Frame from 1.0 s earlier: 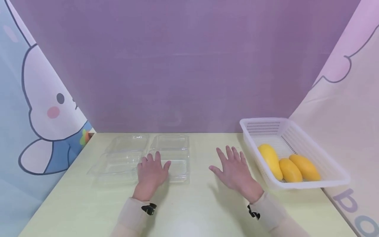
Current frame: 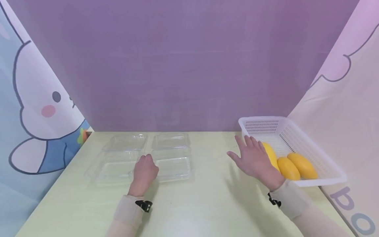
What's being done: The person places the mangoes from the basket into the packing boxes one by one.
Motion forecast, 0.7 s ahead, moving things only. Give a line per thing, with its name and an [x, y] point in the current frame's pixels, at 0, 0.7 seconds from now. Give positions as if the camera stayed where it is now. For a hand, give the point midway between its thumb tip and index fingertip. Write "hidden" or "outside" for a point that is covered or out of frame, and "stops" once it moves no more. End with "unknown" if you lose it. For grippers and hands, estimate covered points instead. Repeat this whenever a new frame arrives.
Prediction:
right hand: [232, 145] [251, 136]

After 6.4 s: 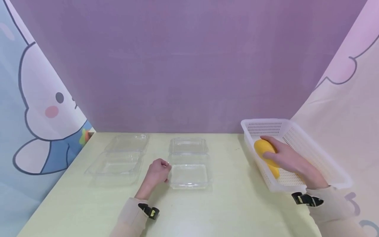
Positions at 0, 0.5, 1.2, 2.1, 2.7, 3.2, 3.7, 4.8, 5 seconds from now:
yellow mango: [267, 152] [256, 153] [242, 154] [223, 154] [210, 157] [200, 162] [194, 166] [188, 172] [188, 172]
left hand: [168, 167] [170, 167] [172, 167] [174, 169] stops
right hand: [262, 144] [251, 146] [239, 148] [219, 149] [206, 152] [196, 158] [190, 163] [182, 172] [183, 171]

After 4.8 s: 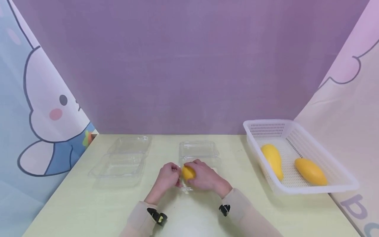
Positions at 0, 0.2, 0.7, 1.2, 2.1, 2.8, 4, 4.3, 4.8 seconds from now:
right hand: [185, 173] [186, 173] [192, 174] [206, 169] [235, 153] [257, 150] [290, 154] [295, 157] [299, 162]

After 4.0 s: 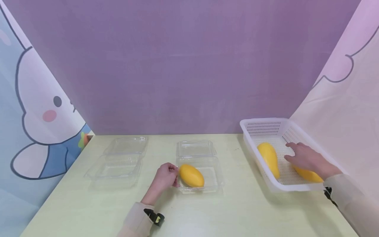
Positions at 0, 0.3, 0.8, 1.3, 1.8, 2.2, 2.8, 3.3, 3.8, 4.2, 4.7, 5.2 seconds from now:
yellow mango: [307, 172] [307, 172] [306, 169] [306, 170] [300, 169] [298, 170] [293, 164] [290, 159] [284, 155] [275, 151] [268, 151] [259, 151]
right hand: [286, 152] [290, 155] [295, 160] [296, 164] [288, 165] [287, 165] [284, 158] [279, 152] [274, 147] [265, 144] [258, 143] [250, 144]

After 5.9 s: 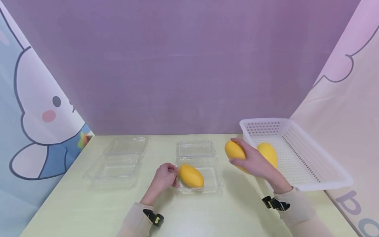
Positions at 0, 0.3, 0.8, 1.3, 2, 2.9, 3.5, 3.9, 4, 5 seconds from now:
yellow mango: [237, 156] [230, 158] [218, 160] [210, 162] [205, 167] [206, 172] stops
right hand: [230, 149] [223, 151] [212, 156] [205, 159] [200, 163] [201, 167] [210, 153] [213, 152] [214, 153] [215, 149]

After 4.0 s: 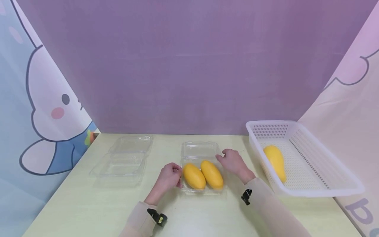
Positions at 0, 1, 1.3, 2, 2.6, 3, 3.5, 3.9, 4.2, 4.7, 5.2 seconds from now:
right hand: [219, 154] [220, 150] [221, 147] [223, 137] [227, 141] [225, 154] [224, 167] [223, 169] [225, 172] [227, 186] [225, 192]

